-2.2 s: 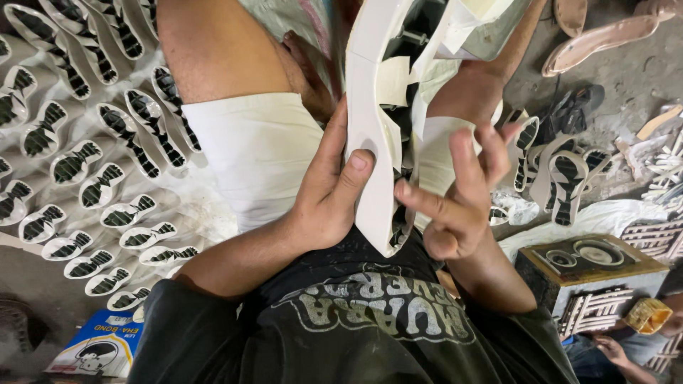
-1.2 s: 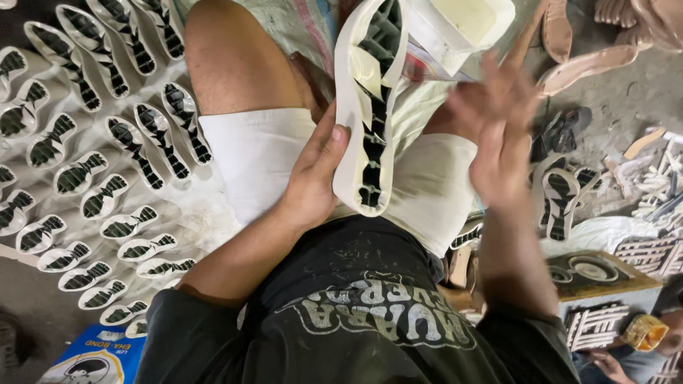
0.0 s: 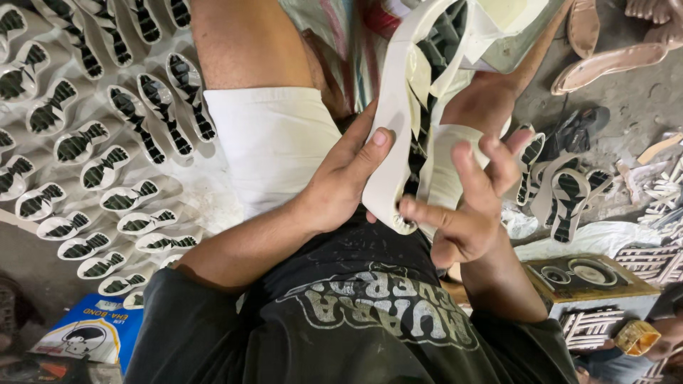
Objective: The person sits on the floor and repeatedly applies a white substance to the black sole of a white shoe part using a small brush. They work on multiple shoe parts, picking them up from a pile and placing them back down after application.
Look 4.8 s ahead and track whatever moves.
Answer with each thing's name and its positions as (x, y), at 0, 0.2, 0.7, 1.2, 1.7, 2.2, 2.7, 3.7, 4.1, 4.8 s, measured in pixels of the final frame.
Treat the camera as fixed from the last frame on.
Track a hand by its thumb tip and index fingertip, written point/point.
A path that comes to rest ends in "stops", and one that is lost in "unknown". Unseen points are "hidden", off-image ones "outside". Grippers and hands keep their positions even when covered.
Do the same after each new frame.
white wedge shoe sole with black underside: (414, 112) (413, 111) (408, 115) (411, 121) (358, 53) (348, 90) (391, 156) (403, 188) (403, 188) (372, 138)
left hand: (381, 133)/(384, 99) (380, 132)/(385, 99) (380, 133)/(389, 100) (377, 132)/(391, 110) (366, 138)/(351, 68) (306, 72)/(330, 37) (362, 166)/(382, 99) (369, 160)/(399, 109) (369, 147)/(401, 107) (351, 99)/(386, 108)
right hand: (442, 273)/(398, 200) (437, 275)/(396, 203) (442, 277)/(392, 213) (463, 274)/(412, 215) (494, 0)/(492, 7) (586, 112)/(544, 57) (476, 233)/(447, 116) (447, 236)/(414, 149) (446, 237)/(403, 155) (528, 23)/(512, 2)

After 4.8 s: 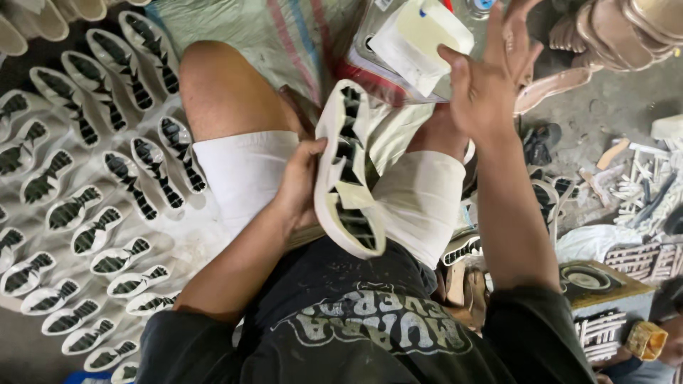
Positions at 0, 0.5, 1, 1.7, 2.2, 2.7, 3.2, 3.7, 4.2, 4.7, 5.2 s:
white wedge shoe sole with black underside: (347, 169) (350, 180) (372, 196) (371, 178) (368, 173) (365, 170) (343, 164) (336, 140) (366, 141) (380, 145) (380, 139)
left hand: (324, 137)/(356, 142) (326, 147)/(336, 125) (354, 169)/(347, 123) (352, 169)/(329, 117) (348, 168)/(322, 115) (346, 164)/(320, 114) (318, 157)/(325, 133) (300, 136)/(339, 132) (328, 158)/(339, 115) (335, 164)/(352, 121) (333, 160)/(351, 117)
right hand: (458, 65)/(444, 51) (457, 108)/(440, 108) (419, 227)/(379, 173) (404, 254)/(369, 198) (393, 258)/(366, 199) (386, 273)/(360, 216) (465, 134)/(432, 109) (458, 65)/(458, 80) (394, 222)/(358, 179) (391, 240)/(358, 184) (395, 271)/(351, 219)

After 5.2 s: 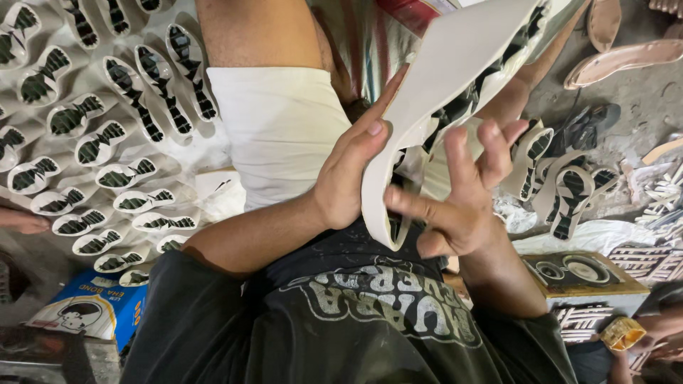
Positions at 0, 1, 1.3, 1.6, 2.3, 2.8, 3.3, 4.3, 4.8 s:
white wedge shoe sole with black underside: (443, 107) (437, 111) (439, 113) (434, 117) (440, 157) (329, 19) (350, 87) (415, 126) (324, 15)
left hand: (382, 125)/(409, 70) (381, 117)/(411, 78) (384, 117)/(416, 82) (379, 110)/(421, 96) (363, 93)/(413, 139) (285, 36)/(339, 21) (321, 57)/(357, 78) (370, 110)/(389, 83) (281, 51)/(301, 19)
right hand: (427, 264)/(384, 195) (424, 284)/(386, 217) (424, 269)/(380, 202) (432, 297)/(383, 227) (520, 179)/(652, 66) (433, 133)/(515, 66) outside (439, 158)/(448, 61) (392, 236)/(380, 149)

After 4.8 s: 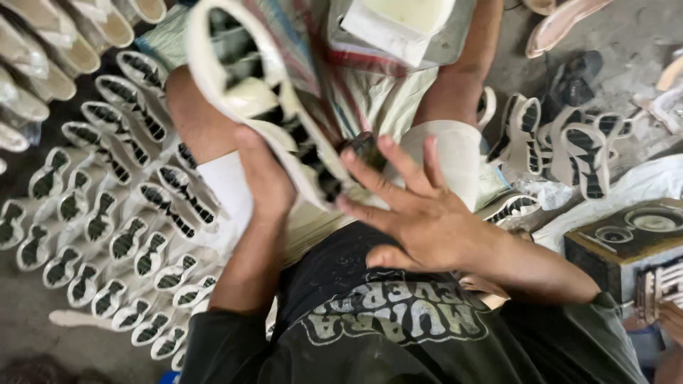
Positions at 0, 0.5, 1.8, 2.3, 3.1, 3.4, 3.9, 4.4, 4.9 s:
white wedge shoe sole with black underside: (267, 105) (94, 166) (215, 83) (213, 102) hidden hidden (176, 48) stops
white wedge shoe sole with black underside: (249, 258) (249, 258) (249, 258) (249, 258) (248, 245) (220, 221) (266, 164) (407, 118) (413, 122)
left hand: (245, 140)/(259, 109) (208, 203)/(215, 196) (178, 105)/(186, 90) (170, 119)/(168, 98) (264, 245)/(254, 230) (216, 217)/(216, 216) (259, 121)/(298, 123) (390, 54)/(425, 65) (398, 62)/(426, 60)
right hand: (365, 256)/(340, 187) (488, 118)/(508, 83) (511, 126)/(545, 112) (513, 118)/(548, 100) (485, 64)/(527, 44) (513, 83)/(553, 55) (417, 203)/(475, 140) (392, 223)/(513, 175) (391, 214)/(440, 164)

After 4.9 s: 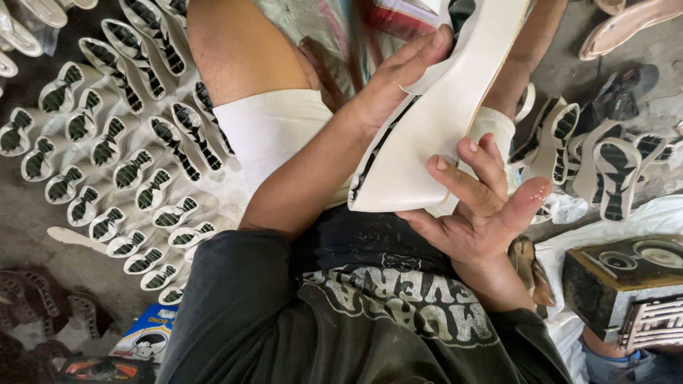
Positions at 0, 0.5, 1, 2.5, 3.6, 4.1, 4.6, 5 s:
white wedge shoe sole with black underside: (440, 107) (461, 96) (616, 67) (388, 165) (432, 173) (422, 176) (396, 170) (386, 156)
left hand: (435, 36)/(465, 39) (430, 22)/(453, 19) (392, 73)/(391, 27) (350, 141)/(377, 111) (382, 176)/(398, 111) (380, 173)/(401, 112) (377, 165)/(403, 108) (363, 150)/(393, 110)
right hand: (398, 202)/(461, 158) (404, 211)/(512, 175) (583, 163)/(642, 99) (552, 77)/(515, 31) (474, 166)/(466, 90) (450, 198)/(427, 122) (436, 224)/(399, 167) (471, 234)/(418, 181)

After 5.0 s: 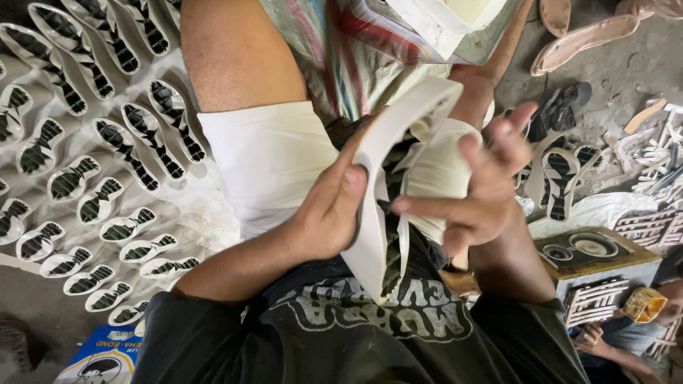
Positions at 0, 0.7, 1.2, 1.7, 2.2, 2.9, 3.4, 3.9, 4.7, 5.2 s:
white wedge shoe sole with black underside: (390, 187) (358, 148) (386, 160) (384, 156) (387, 143) (427, 180) (336, 114) (361, 114) (375, 124) (379, 128)
left hand: (348, 170)/(373, 127) (319, 141)/(346, 115) (346, 169)/(360, 124) (349, 168)/(360, 119) (348, 162)/(356, 114) (317, 163)/(384, 186) (297, 156)/(367, 139) (322, 109)/(353, 84) (340, 119)/(357, 85) (345, 119)/(358, 80)
right hand: (452, 249)/(399, 197) (493, 53)/(478, 63) (419, 221)/(372, 159) (428, 258)/(376, 191) (422, 276)/(375, 209) (554, 79)/(537, 36) unknown

